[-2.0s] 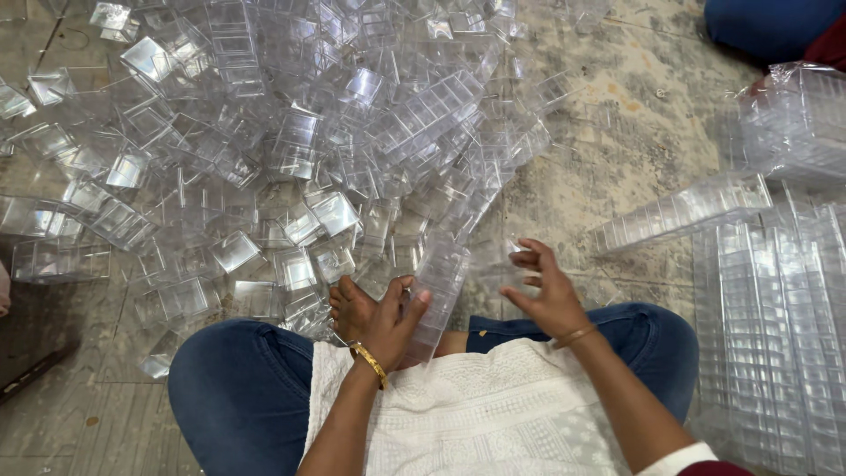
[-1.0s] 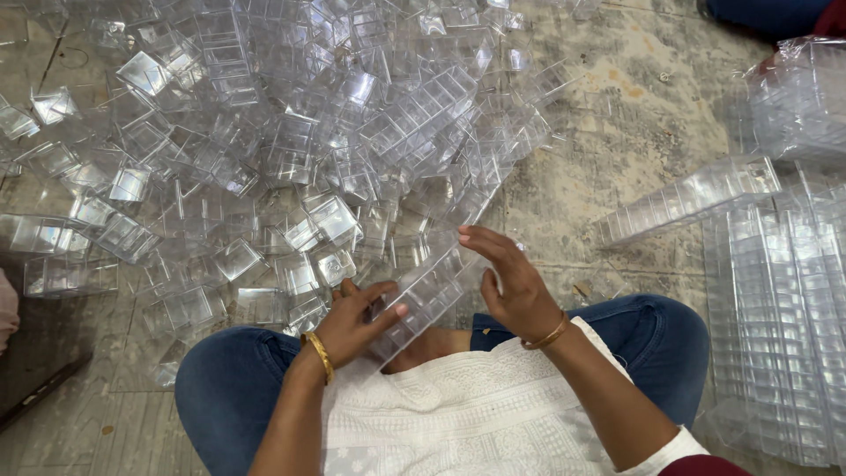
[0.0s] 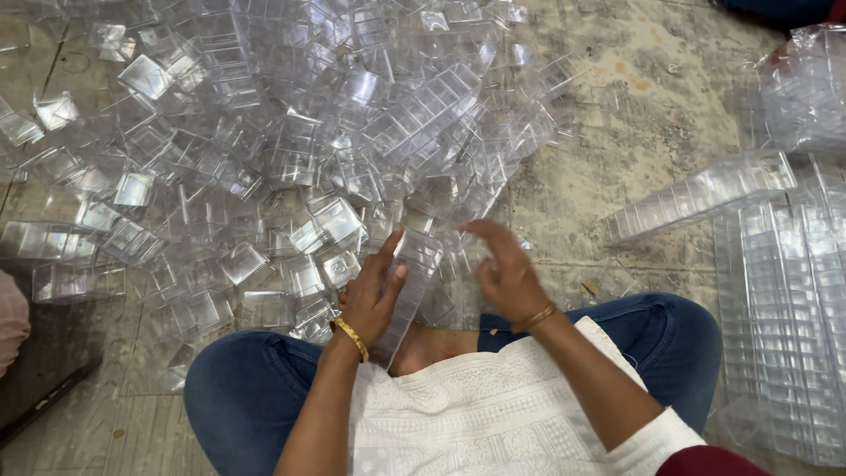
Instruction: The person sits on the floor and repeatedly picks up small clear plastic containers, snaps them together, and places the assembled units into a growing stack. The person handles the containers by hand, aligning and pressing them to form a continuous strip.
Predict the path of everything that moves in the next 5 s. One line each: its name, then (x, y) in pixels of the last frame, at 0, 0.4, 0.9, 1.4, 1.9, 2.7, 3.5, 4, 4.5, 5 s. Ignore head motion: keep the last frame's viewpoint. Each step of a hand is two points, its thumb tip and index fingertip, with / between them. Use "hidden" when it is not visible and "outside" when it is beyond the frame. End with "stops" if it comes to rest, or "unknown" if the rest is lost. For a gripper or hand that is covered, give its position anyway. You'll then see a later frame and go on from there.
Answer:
long strip of clear plastic containers: (404, 297) (392, 297) (398, 303) (405, 294) (379, 288) (404, 298) (438, 290) (484, 299) (461, 269) (450, 279)
small clear plastic container: hidden (526, 239) (445, 230) (423, 236) (379, 221) (418, 236) hidden hidden hidden hidden
small clear plastic container: hidden hidden hidden hidden (447, 252) (495, 219) (476, 225) (558, 261) (547, 272) hidden
left hand: (403, 267)/(395, 231) (390, 260)/(384, 229) (401, 273)/(395, 242) (401, 270)/(397, 234) (367, 256)/(344, 221) (401, 273)/(388, 231) (423, 302)/(411, 247) (398, 361)/(401, 309) (373, 281)/(354, 233) (352, 264)/(351, 239)
right hand: (480, 264)/(464, 228) (509, 231)/(534, 220) (434, 239)/(459, 209) (448, 263)/(434, 223) (429, 282)/(435, 244) (507, 231)/(529, 204) (481, 234)/(482, 204) (558, 294)/(553, 233) (545, 297)/(550, 248) (518, 325)/(515, 258)

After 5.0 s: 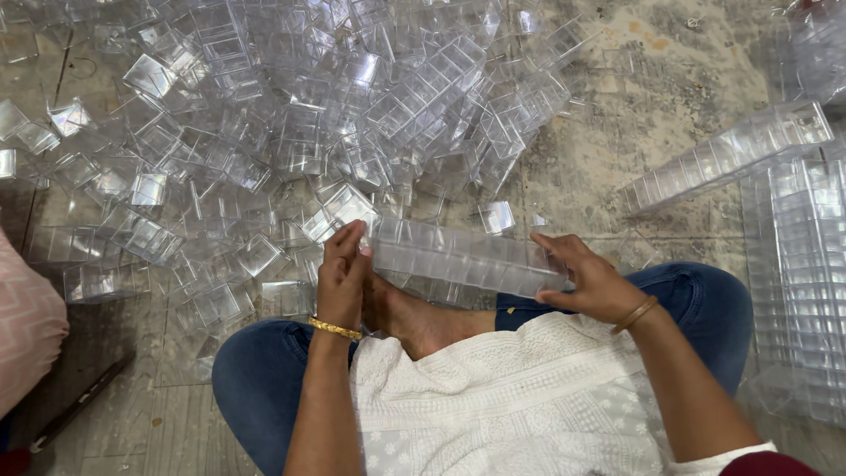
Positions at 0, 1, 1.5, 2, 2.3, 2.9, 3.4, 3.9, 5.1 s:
long strip of clear plastic containers: (465, 259) (455, 288) (478, 276) (531, 254) (634, 192) (712, 161) (721, 152) stops
left hand: (367, 249)/(364, 225) (359, 257)/(367, 214) (359, 248)/(367, 226) (413, 257)/(444, 249) (398, 247)/(415, 232) (386, 244)/(402, 237) (378, 242)/(386, 233) (391, 197)/(377, 197) (377, 268)/(364, 221)
right hand: (537, 302)/(531, 235) (523, 332)/(522, 282) (540, 310)/(575, 226) (434, 307)/(450, 276) (523, 244)/(562, 213) (605, 200)/(664, 195) (556, 251)/(606, 214) (527, 263)/(550, 220) (528, 267)/(552, 225)

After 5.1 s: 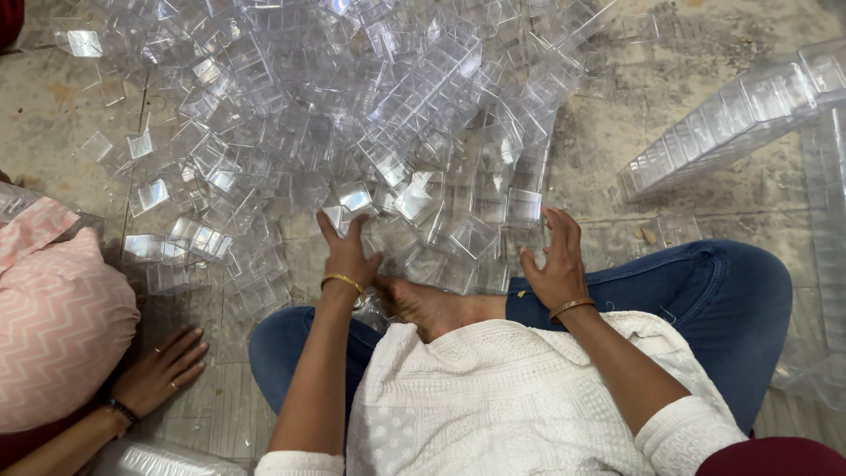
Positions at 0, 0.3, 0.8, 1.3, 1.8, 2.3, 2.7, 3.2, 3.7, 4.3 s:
long strip of clear plastic containers: hidden hidden hidden (402, 260) (443, 292) (435, 276) (416, 259) (420, 264) (430, 277) (428, 266)
small clear plastic container: hidden hidden hidden (479, 265) (463, 260) hidden hidden hidden hidden hidden
left hand: (380, 258)/(366, 214) (400, 259)/(386, 216) (381, 276)/(383, 256) (383, 263)/(393, 235) (436, 304)/(434, 263) (429, 280)/(428, 249) (402, 256)/(407, 238) (404, 253)/(410, 241) (429, 272)/(425, 248) (414, 266)/(415, 237)
right hand: (525, 250)/(545, 206) (519, 257)/(533, 211) (466, 270)/(466, 245) (491, 287)/(492, 236) (448, 268)/(452, 238) (486, 231)/(488, 220) (517, 250)/(522, 219) (535, 238)/(553, 198) (459, 265)/(425, 230) (489, 252)/(511, 231)

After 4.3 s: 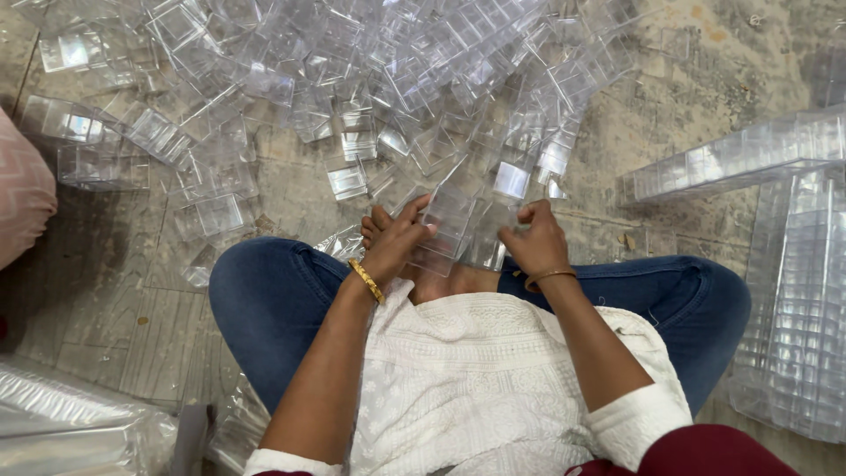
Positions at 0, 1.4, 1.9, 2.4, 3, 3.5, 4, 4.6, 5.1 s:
long strip of clear plastic containers: (442, 231) (442, 232) (426, 226) (424, 232) (432, 226) (453, 230) (434, 236) stops
small clear plastic container: hidden hidden hidden (513, 161) (507, 161) (476, 183) (446, 190) hidden hidden
left hand: (432, 228)/(431, 198) (439, 225)/(435, 198) (414, 210)/(410, 194) (416, 204)/(413, 192) (430, 207)/(414, 191) (448, 218)/(445, 201) (427, 211)/(423, 196) stops
right hand: (498, 231)/(521, 215) (464, 207)/(467, 187) (503, 180)/(525, 123) (504, 184)/(525, 125) (512, 178)/(521, 126) (499, 195)/(487, 163) (484, 230)/(479, 185) (494, 212)/(532, 180) (490, 219)/(490, 194)

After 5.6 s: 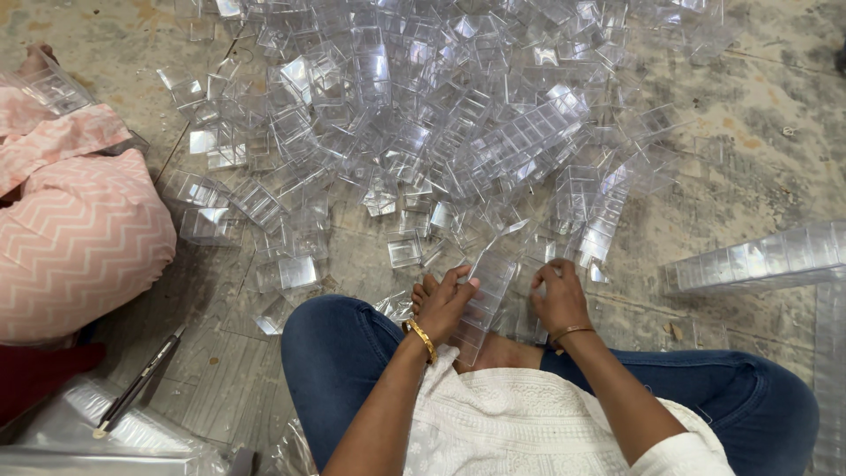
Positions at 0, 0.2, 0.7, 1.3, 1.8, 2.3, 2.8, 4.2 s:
long strip of clear plastic containers: (482, 308) (483, 308) (489, 301) (485, 299) (485, 300) (493, 292) (497, 294) (490, 298)
small clear plastic container: (542, 254) (544, 276) (516, 249) (503, 250) hidden hidden hidden hidden
small clear plastic container: hidden hidden hidden hidden (556, 258) (521, 235) (525, 241) hidden
right hand: (531, 292)/(535, 280) (537, 288)/(551, 266) (533, 255)/(534, 244) (534, 246)/(538, 220) (547, 279)/(583, 230) (504, 263)/(540, 218) (516, 266)/(534, 235) (516, 257)/(527, 242)

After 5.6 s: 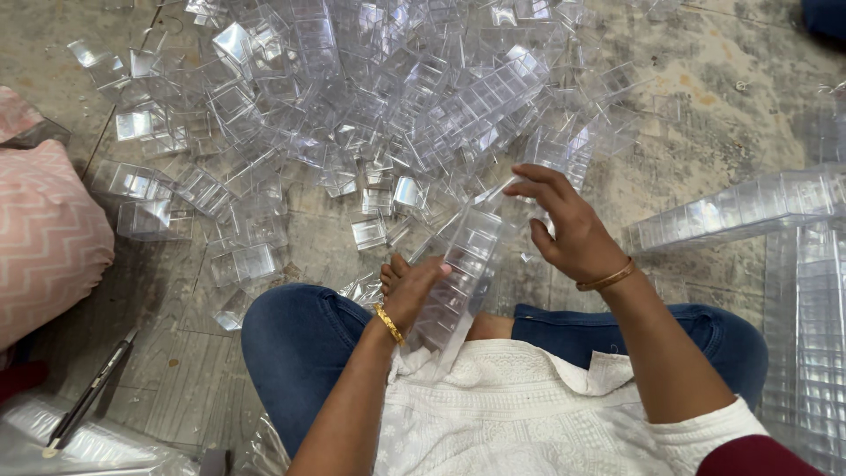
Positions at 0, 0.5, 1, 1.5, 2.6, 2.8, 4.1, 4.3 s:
long strip of clear plastic containers: (460, 282) (469, 283) (499, 295) (515, 267) (494, 256) (508, 251) (474, 275) (462, 279)
left hand: (446, 269)/(449, 259) (453, 272)/(460, 257) (462, 325)/(445, 308) (453, 276)/(445, 251) (413, 236)/(411, 214) (425, 247)/(421, 214) (383, 228)/(393, 234) (378, 227)/(388, 228)
right hand: (533, 222)/(509, 190) (536, 221)/(527, 183) (562, 259)/(554, 227) (596, 267)/(600, 236) (585, 281)/(583, 258) (591, 279)/(598, 256) (532, 316)/(547, 277) (510, 334)/(527, 297)

